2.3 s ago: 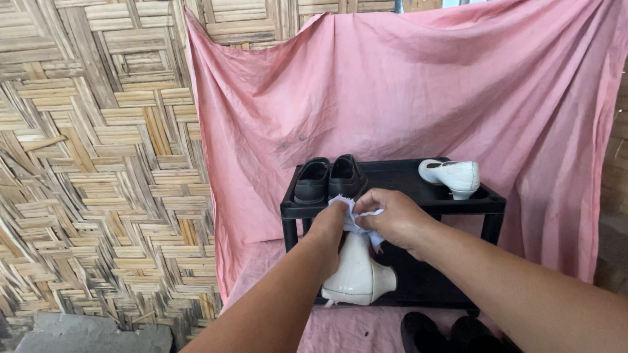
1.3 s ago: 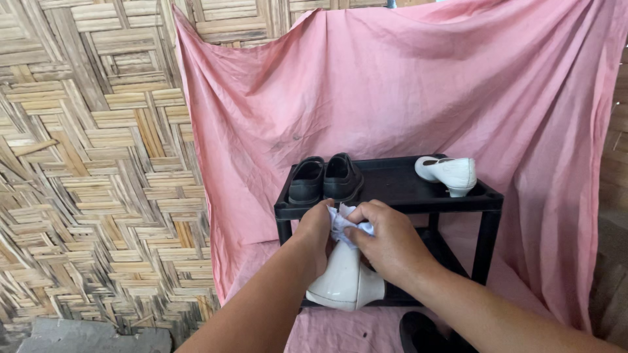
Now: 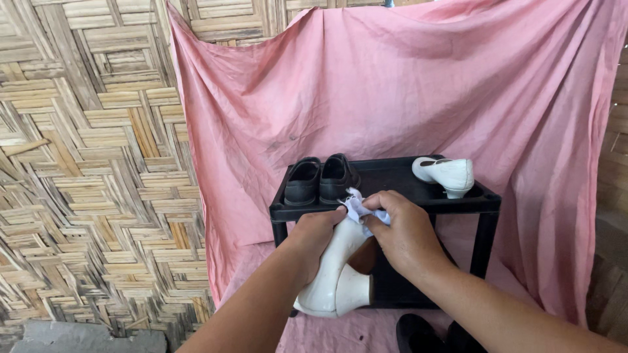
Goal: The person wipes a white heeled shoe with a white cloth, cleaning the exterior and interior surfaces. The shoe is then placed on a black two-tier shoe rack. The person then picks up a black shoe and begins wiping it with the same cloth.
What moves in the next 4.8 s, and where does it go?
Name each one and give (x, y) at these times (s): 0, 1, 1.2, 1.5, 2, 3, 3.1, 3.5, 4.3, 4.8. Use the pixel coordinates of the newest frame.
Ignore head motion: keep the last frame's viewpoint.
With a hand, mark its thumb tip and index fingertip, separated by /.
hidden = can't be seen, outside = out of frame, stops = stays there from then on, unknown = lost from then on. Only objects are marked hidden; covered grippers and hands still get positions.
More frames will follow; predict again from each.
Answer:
white heeled shoe: (337, 267) (335, 269) (338, 273) (337, 276) (335, 277) (335, 284) (337, 283) (338, 281) (339, 279) (338, 275)
left hand: (344, 209)/(353, 221) (348, 215)/(358, 225) (367, 232)/(371, 228) (369, 239)/(372, 235) (365, 249)/(369, 240) (367, 261)/(374, 249) (367, 263)/(376, 251) (369, 256)/(375, 248) (365, 264)/(373, 246) (366, 257)/(374, 243)
right hand: (365, 220)/(364, 208) (368, 225)/(368, 212) (374, 218)/(376, 209) (369, 227)/(369, 216) (372, 218)/(373, 209) (376, 224)/(372, 216) (382, 219)/(380, 213) (375, 222)/(373, 217) (382, 218)/(381, 215) (378, 224)/(372, 218)

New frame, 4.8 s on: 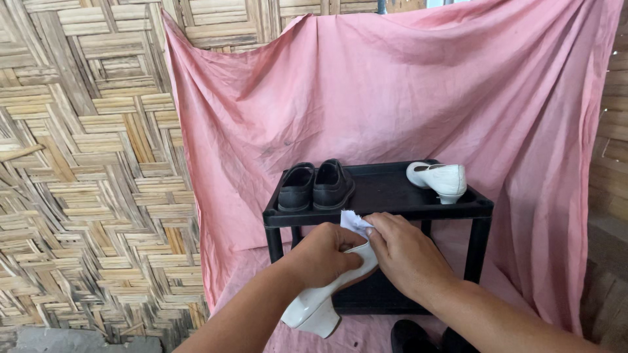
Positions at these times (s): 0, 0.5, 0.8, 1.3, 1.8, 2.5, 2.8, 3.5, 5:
white heeled shoe: (332, 282) (330, 273) (329, 272) (330, 272) (326, 270) (328, 271) (326, 272) (322, 273) (328, 277)
white cloth: (355, 224) (365, 217) (354, 231) (366, 221) (354, 237) (364, 237) (355, 249) (353, 241) (356, 253)
left hand: (359, 264)/(367, 249) (356, 274)/(372, 255) (351, 270)/(367, 254) (356, 279)/(372, 266) (349, 275)/(364, 268) (351, 286)/(362, 286) (349, 286)/(363, 283) (343, 276)/(357, 267) (349, 289)/(358, 287)
right hand: (371, 231)/(365, 225) (378, 224)/(376, 219) (366, 238)/(363, 226) (378, 228)/(378, 226) (364, 239)/(354, 228) (374, 241)/(372, 236) (365, 252)/(353, 241) (364, 246)/(361, 238) (372, 268)/(374, 254)

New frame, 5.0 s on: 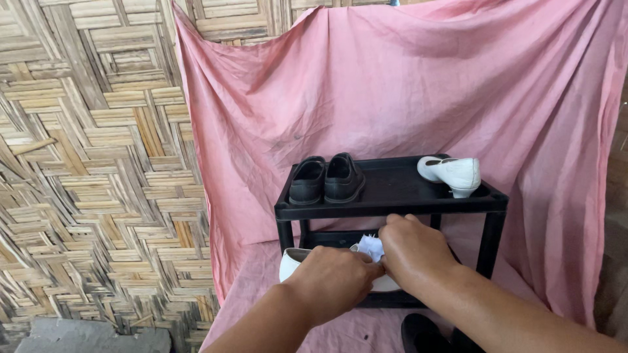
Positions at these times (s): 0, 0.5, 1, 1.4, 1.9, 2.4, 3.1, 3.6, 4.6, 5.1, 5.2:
white heeled shoe: (343, 272) (359, 289) (375, 285) (375, 279) (370, 296) (352, 302) (348, 288) (339, 292) (337, 283) (345, 278) (350, 276)
white cloth: (371, 248) (374, 254) (361, 246) (362, 255) (362, 253) (390, 302) (375, 276) (362, 287) (355, 256) (360, 249) (363, 244)
left hand: (366, 283)/(373, 281) (364, 266)/(357, 271) (358, 245)/(377, 245) (355, 243)/(368, 243) (344, 246)/(364, 266) (349, 239)/(356, 265) (339, 235)/(351, 253) (336, 230)/(349, 249) (341, 249)/(345, 235) (344, 248)/(348, 233) (347, 245)/(350, 233)
right hand: (387, 263)/(389, 249) (395, 253)/(385, 243) (381, 266)/(374, 255) (377, 265)/(369, 250) (372, 264)/(378, 243) (358, 274)/(356, 286) (353, 266)/(356, 262) (346, 255)/(349, 271) (343, 270)/(345, 267) (357, 255)/(357, 250) (363, 251)/(360, 249)

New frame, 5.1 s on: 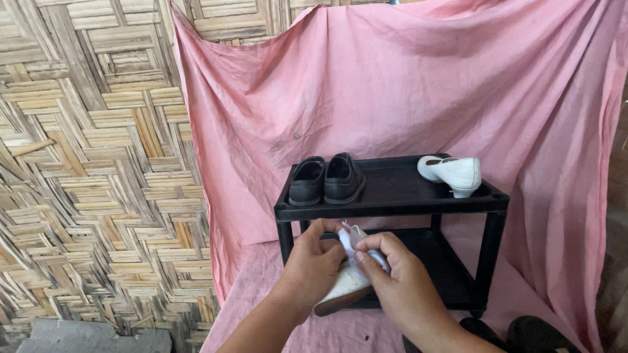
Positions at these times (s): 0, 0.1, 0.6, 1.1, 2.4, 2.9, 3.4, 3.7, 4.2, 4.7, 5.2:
white heeled shoe: (345, 280) (351, 278) (351, 281) (356, 294) (362, 264) (369, 259) (362, 262) (356, 263) (356, 268) (357, 271) (365, 268)
white cloth: (361, 251) (364, 246) (404, 288) (395, 309) (368, 269) (362, 258) (389, 274) (369, 275) (383, 272) (369, 290) (398, 275)
left hand: (345, 250)/(348, 235) (348, 247)/(351, 235) (348, 247)/(349, 240) (362, 296)/(348, 288) (350, 265)/(344, 269) (344, 260)/(343, 267) (344, 258)/(345, 264) (343, 256)/(342, 262) (341, 259)/(339, 270) (345, 263)/(340, 273) (349, 263)/(343, 274)
right hand: (358, 257)/(358, 252) (364, 253)/(361, 251) (370, 259)/(366, 266) (358, 281)/(363, 277) (364, 267)/(363, 256) (351, 285)/(349, 250) (383, 249)/(377, 236) (362, 259)/(359, 246) (372, 253)/(370, 244) (358, 267)/(352, 254) (392, 239)/(387, 231)

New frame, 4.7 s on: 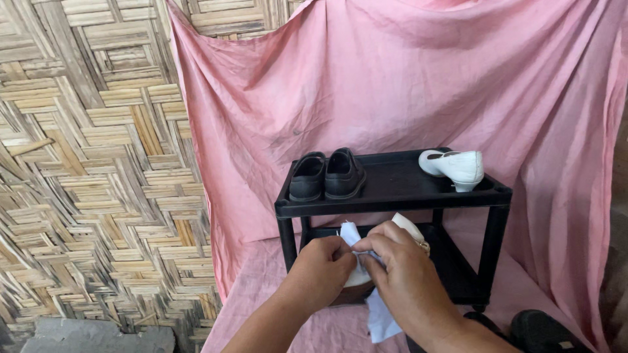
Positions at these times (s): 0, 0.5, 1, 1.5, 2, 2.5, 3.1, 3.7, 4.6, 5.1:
white heeled shoe: (363, 266) (371, 263) (368, 267) (372, 254) (370, 259) (373, 251) (364, 259) (362, 272) (368, 268) (357, 267)
white cloth: (375, 285) (405, 270) (384, 281) (378, 272) (389, 270) (362, 265) (404, 251) (397, 262) (420, 271) (372, 252)
left hand: (351, 258)/(346, 268) (354, 258)/(349, 269) (356, 257)/(350, 266) (352, 246)/(352, 257) (359, 256)/(355, 260) (335, 222)/(346, 255) (366, 267)/(340, 274) (362, 281)/(338, 281) (364, 281)/(340, 277) (363, 275)/(339, 280)
right hand: (364, 261)/(358, 249) (398, 234)/(393, 225) (377, 257)/(369, 243) (376, 262)/(370, 247) (384, 242)/(385, 232) (348, 289)/(339, 273) (398, 238)/(391, 229) (384, 249)/(376, 240) (411, 237)/(403, 232) (378, 249)/(369, 236)

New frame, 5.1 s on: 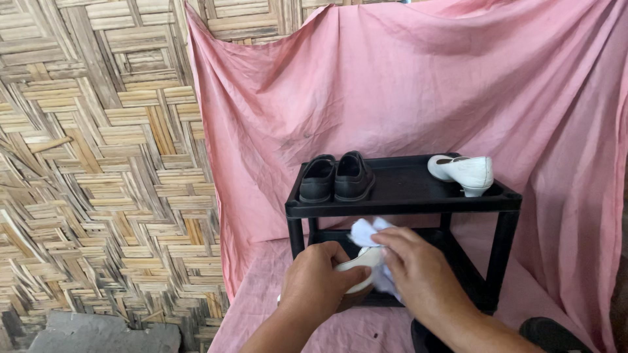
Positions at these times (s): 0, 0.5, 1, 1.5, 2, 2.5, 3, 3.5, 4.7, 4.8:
white heeled shoe: (363, 267) (364, 257) (364, 250) (361, 245) (365, 241) (365, 259) (365, 269) stops
white cloth: (378, 253) (393, 251) (408, 255) (395, 270) (398, 289) (399, 276) (398, 284) (397, 284) (401, 241) (393, 237)
left hand: (369, 275)/(345, 280) (365, 261)/(342, 266) (362, 257)/(341, 265) (352, 259)/(333, 269) (350, 248)/(329, 279) (358, 250)/(339, 231) (362, 232)/(353, 216) (345, 217)/(344, 212) (362, 223)/(363, 229) (360, 219)/(364, 223)
right hand: (384, 250)/(375, 238) (388, 244)/(394, 218) (402, 252)/(405, 235) (406, 246)/(404, 239) (390, 223)/(396, 225) (386, 236)/(395, 227) (380, 246)/(392, 240) (380, 246)/(389, 236) (391, 240)/(396, 217) (387, 244)/(388, 219)

